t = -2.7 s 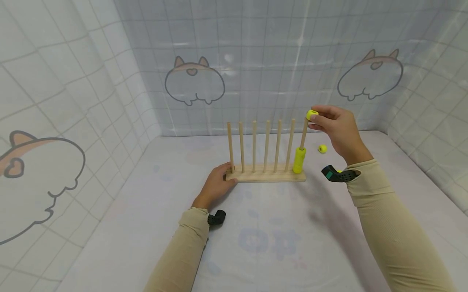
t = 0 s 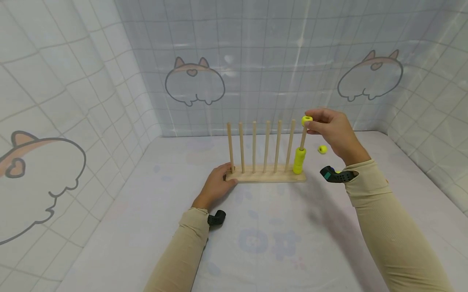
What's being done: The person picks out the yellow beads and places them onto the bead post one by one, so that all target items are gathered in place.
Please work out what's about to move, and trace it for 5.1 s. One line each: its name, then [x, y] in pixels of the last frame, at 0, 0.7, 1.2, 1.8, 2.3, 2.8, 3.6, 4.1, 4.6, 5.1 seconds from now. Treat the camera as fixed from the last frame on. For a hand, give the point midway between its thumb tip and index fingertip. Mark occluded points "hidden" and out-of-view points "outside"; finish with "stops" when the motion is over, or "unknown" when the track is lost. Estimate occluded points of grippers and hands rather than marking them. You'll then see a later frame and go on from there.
yellow bead: [307, 121] [304, 124] [301, 146] stops
right hand: [300, 119] [300, 120] [306, 122] [325, 142] [335, 151] [337, 159] [335, 171] [332, 175] [332, 176] [336, 169]

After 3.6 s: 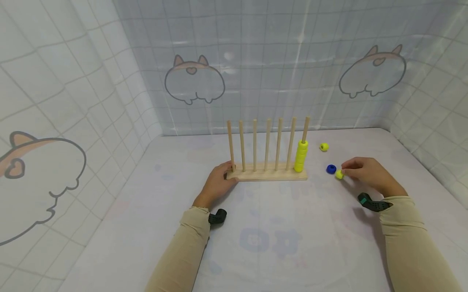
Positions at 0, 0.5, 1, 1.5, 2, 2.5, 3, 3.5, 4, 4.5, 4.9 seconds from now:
yellow bead: [339, 174] [338, 176] [338, 176] [341, 168] [342, 165] [340, 163] [338, 163] [336, 162] [335, 158] [335, 153] [334, 152]
right hand: [337, 169] [334, 173] [334, 174] [337, 167] [338, 164] [336, 161] [334, 161] [331, 160] [329, 156] [330, 151] [329, 149]

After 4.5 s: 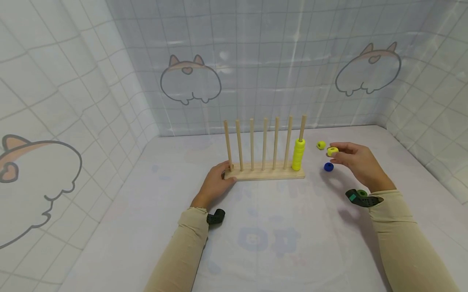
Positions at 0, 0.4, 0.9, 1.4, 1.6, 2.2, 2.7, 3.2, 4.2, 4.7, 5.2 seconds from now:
yellow bead: [332, 152] [331, 150] [329, 149] [324, 149] [323, 149] [318, 142] [317, 129] [314, 118] [311, 111] [309, 110] [307, 111]
right hand: [327, 149] [326, 147] [322, 146] [318, 146] [317, 145] [312, 140] [312, 126] [307, 115] [304, 108] [301, 108] [300, 108]

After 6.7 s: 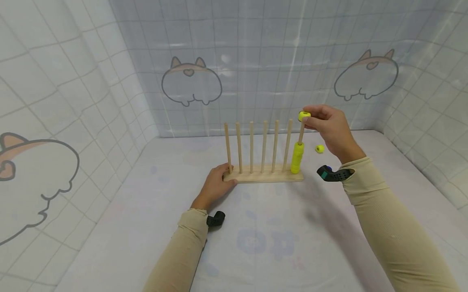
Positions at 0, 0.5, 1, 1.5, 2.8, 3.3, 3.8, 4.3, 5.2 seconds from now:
yellow bead: [304, 116] [304, 118] [304, 119] [303, 127] [301, 141] stops
right hand: [298, 114] [298, 115] [297, 117] [299, 117] [316, 131] [319, 138] [318, 144] [316, 146] [314, 148]

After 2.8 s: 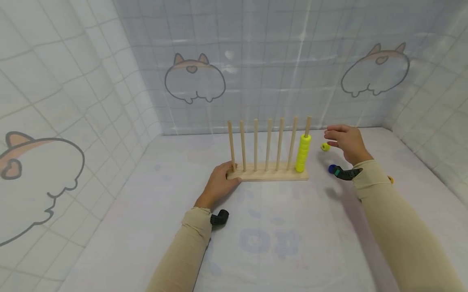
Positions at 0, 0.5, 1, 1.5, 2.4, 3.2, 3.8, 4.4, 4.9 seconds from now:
yellow bead: [325, 147] [325, 147] [324, 147] [325, 147] [323, 146] [328, 140] [328, 142] [338, 133] [331, 126]
right hand: [322, 129] [325, 136] [324, 142] [322, 144] [319, 146] [323, 140] [323, 140] [331, 130] [324, 123]

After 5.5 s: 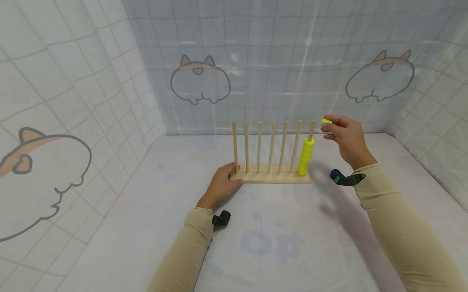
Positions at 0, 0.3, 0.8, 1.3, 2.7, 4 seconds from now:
yellow bead: [326, 122] [326, 124] [323, 123] [320, 116] [314, 119] [313, 122]
right hand: [318, 120] [318, 122] [317, 119] [313, 113] [305, 117] [307, 121]

